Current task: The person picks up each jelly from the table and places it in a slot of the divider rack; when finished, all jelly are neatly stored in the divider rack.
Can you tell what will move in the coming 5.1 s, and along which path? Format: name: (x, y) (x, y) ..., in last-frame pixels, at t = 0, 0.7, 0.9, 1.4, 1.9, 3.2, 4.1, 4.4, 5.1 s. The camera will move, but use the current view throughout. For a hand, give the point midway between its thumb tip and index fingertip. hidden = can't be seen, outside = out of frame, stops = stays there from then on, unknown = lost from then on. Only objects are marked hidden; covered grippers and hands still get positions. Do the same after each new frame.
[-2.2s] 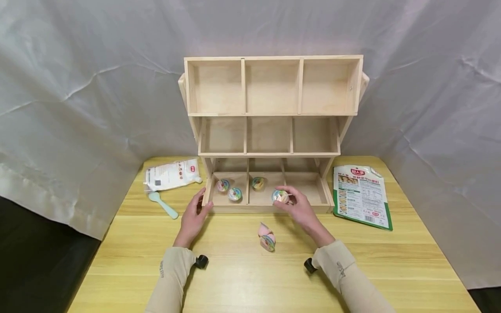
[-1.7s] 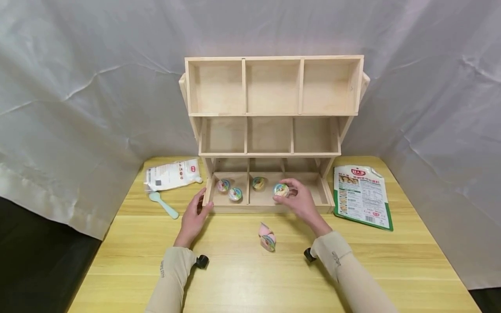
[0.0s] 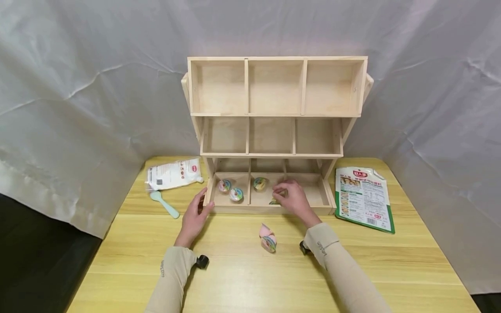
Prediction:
pink jelly cup: (269, 243) (269, 243) (269, 243) (269, 243) (269, 243) (269, 241) (269, 239) (272, 233) (277, 215)
right hand: (274, 193) (275, 192) (275, 191) (274, 197) (274, 197) (266, 243) (265, 242) (268, 235) (276, 209)

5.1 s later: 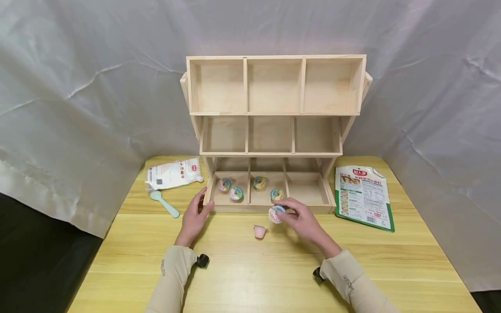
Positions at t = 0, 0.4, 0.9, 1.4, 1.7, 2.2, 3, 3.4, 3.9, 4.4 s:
pink jelly cup: (276, 214) (283, 207) (290, 202) (299, 192) (307, 185) (309, 182) (304, 182) (300, 184) stops
right hand: (276, 208) (282, 201) (285, 201) (295, 191) (302, 182) (306, 179) (298, 182) (295, 184) stops

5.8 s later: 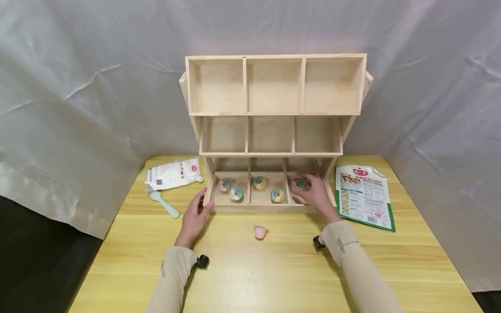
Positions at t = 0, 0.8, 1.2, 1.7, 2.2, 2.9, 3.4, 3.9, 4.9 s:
pink jelly cup: (260, 232) (260, 232) (260, 232) (261, 232) (259, 227) (261, 224) (257, 224) (256, 223) (270, 211)
right hand: (296, 182) (257, 227) (256, 233) (256, 234) (254, 228) (256, 225) (253, 227) (252, 226) (266, 210)

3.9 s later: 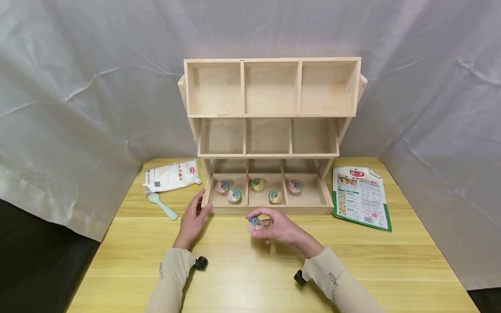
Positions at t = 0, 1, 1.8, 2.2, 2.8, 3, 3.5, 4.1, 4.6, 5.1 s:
pink jelly cup: (254, 224) (268, 212) (291, 191) (298, 191) (300, 190) (302, 190) (302, 192) stops
right hand: (250, 227) (264, 211) (286, 191) (293, 190) (295, 188) (297, 188) stops

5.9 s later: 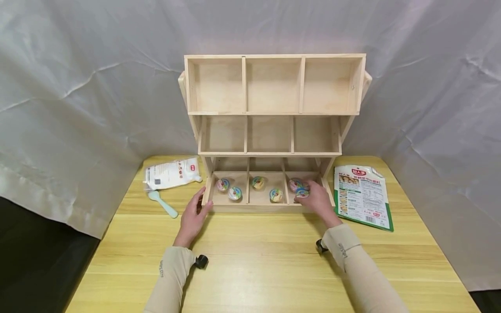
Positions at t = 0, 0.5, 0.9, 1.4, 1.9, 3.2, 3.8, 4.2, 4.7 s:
right hand: (300, 189) (302, 190) (302, 190) (302, 193) (301, 191) (309, 190) (309, 191) (309, 191) (317, 189)

